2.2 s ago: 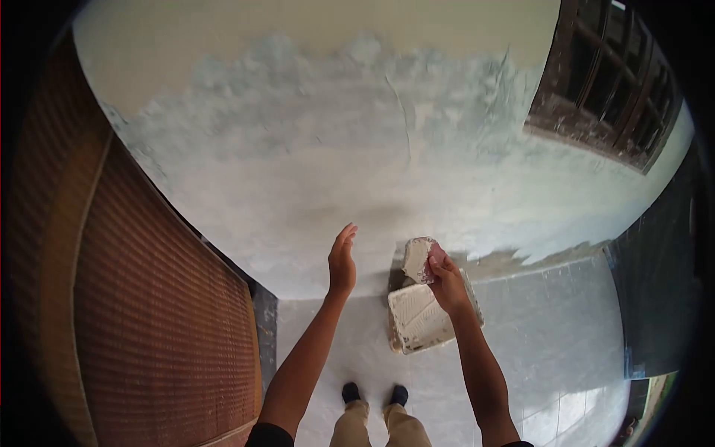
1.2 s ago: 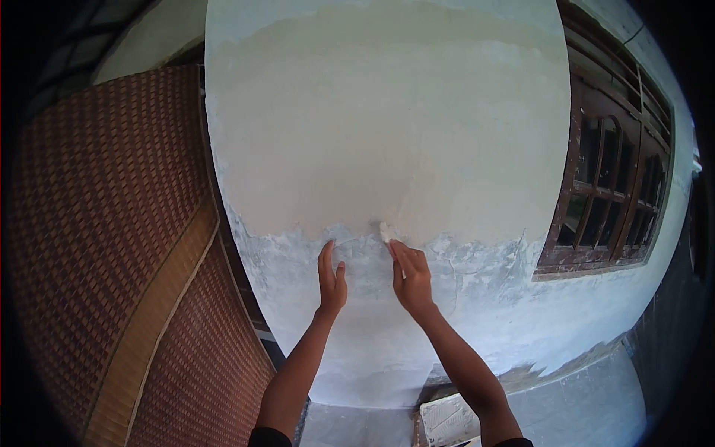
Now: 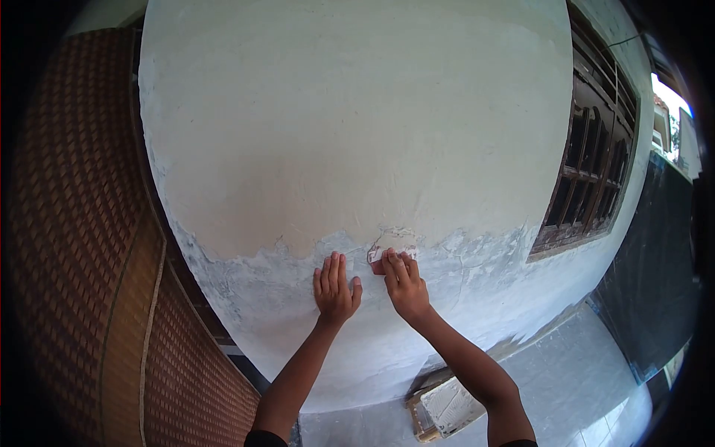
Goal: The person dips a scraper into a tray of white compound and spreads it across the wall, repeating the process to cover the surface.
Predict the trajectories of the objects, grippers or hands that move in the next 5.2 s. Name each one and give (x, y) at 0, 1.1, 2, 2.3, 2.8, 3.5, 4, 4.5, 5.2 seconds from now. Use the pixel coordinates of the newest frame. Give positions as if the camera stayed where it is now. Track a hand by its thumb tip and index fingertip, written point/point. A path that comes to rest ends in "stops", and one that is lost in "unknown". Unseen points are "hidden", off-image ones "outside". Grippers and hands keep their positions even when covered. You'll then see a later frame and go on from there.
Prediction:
red plastic scraper: (390, 250) (404, 287) (417, 233) (429, 240) (405, 253) (477, 232) (487, 221) (485, 216) (463, 232)
right hand: (395, 273)/(387, 252) (408, 302)/(401, 289) (424, 234)/(429, 230) (434, 237)/(435, 236) (413, 254)/(417, 249) (482, 231)/(481, 232) (495, 220)/(492, 221) (494, 215)/(492, 214) (470, 232)/(472, 229)

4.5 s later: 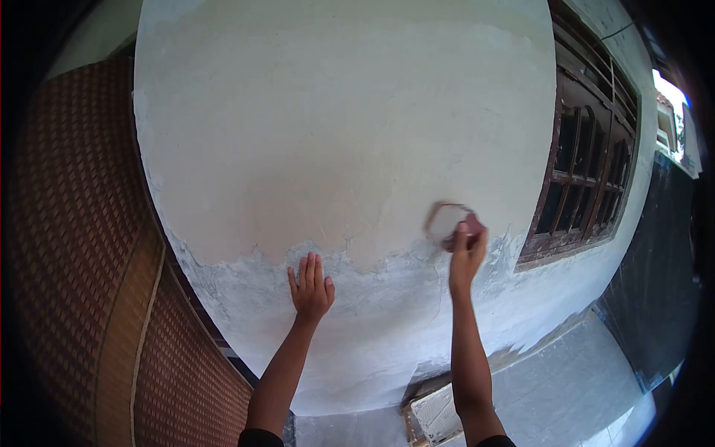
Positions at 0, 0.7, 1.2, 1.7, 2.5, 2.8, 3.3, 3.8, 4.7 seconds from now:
red plastic scraper: (454, 226) (434, 241) (448, 242) (473, 247) (389, 214) (371, 216) (378, 223) (349, 245) (408, 226)
right hand: (462, 224)/(462, 223) (441, 242)/(444, 238) (456, 240)/(458, 240) (477, 244)/(477, 244) (394, 214)/(396, 208) (378, 218)/(378, 212) (383, 223)/(386, 219) (364, 244)/(372, 239) (410, 225)/(416, 224)

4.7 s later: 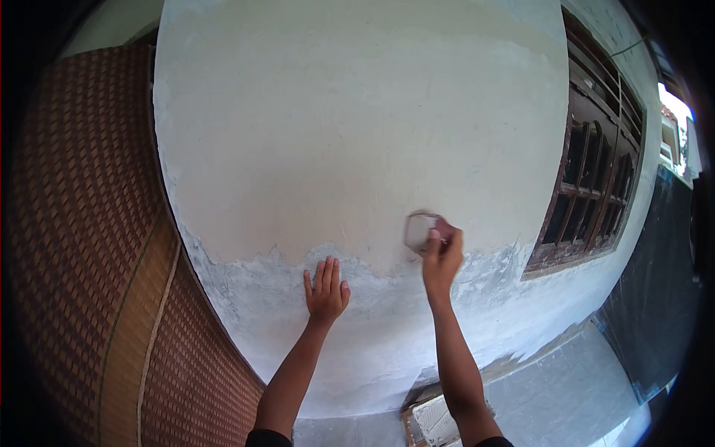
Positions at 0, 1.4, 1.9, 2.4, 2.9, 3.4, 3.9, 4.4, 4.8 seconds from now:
red plastic scraper: (428, 232) (374, 250) (421, 241) (371, 249) (383, 227) (430, 231) (417, 244) (431, 239) (431, 240)
right hand: (430, 232)/(435, 230) (388, 249)/(395, 245) (422, 240)/(424, 239) (390, 249)/(397, 245) (395, 230)/(400, 226) (437, 231)/(441, 231) (425, 244)/(428, 243) (431, 239)/(432, 236) (435, 238)/(437, 240)

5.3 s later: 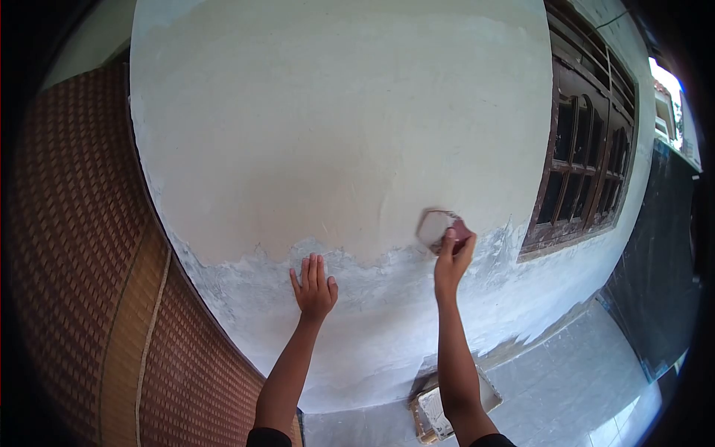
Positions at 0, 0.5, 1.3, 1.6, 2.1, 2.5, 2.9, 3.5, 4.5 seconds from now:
red plastic scraper: (442, 231) (471, 236) (395, 227) (511, 212) (457, 213) (471, 226) (519, 233) (470, 202) (469, 219)
right hand: (440, 232)/(440, 230) (473, 235)/(473, 233) (407, 229)/(406, 219) (511, 209)/(511, 207) (467, 213)/(465, 206) (483, 226)/(481, 220) (522, 229)/(522, 229) (479, 202)/(480, 196) (478, 220)/(475, 218)

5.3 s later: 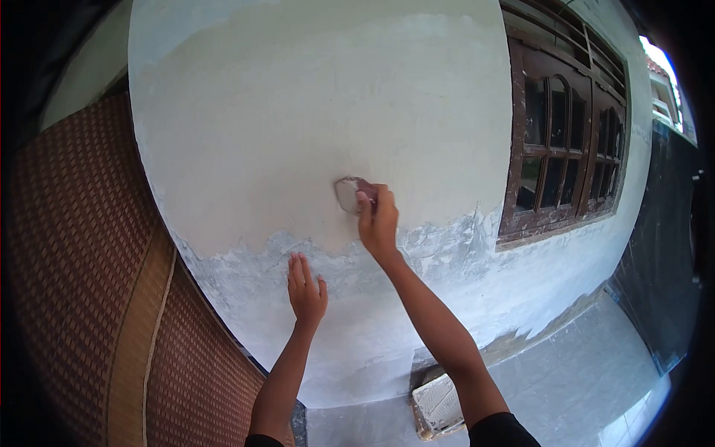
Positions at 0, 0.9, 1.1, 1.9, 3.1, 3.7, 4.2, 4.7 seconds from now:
red plastic scraper: (355, 196) (410, 204) (467, 202) (452, 199) (379, 208) (401, 202) (406, 210) (365, 228)
right hand: (369, 192)/(372, 188) (418, 203)/(419, 198) (471, 200)/(473, 199) (459, 198)/(460, 198) (393, 205)/(393, 201) (405, 202)/(406, 199) (415, 207)/(416, 202) (377, 225)/(378, 217)

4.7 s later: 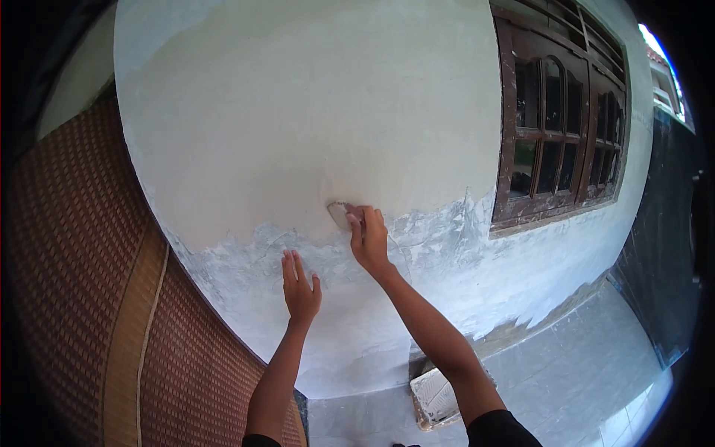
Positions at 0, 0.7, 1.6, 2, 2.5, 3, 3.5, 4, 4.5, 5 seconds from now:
red plastic scraper: (346, 217) (468, 242) (471, 377) (461, 378) (448, 372) (441, 383) (424, 402) (432, 404) (434, 406) (440, 392)
left hand: (312, 276)/(294, 251) (343, 289)/(325, 267) (394, 400)/(390, 392) (417, 414)/(412, 408) (423, 409)/(417, 403) (420, 408)/(418, 404) (418, 409)/(418, 404) (417, 407)/(418, 404) (417, 407)/(417, 404) (408, 392)/(408, 386)
right hand: (359, 213)/(360, 205) (478, 240)/(480, 240) (475, 374)/(478, 373) (463, 376)/(465, 373) (451, 372)/(450, 371) (442, 385)/(441, 383) (427, 401)/(427, 399) (433, 399)/(434, 398) (436, 399)/(435, 398) (446, 387)/(443, 385)

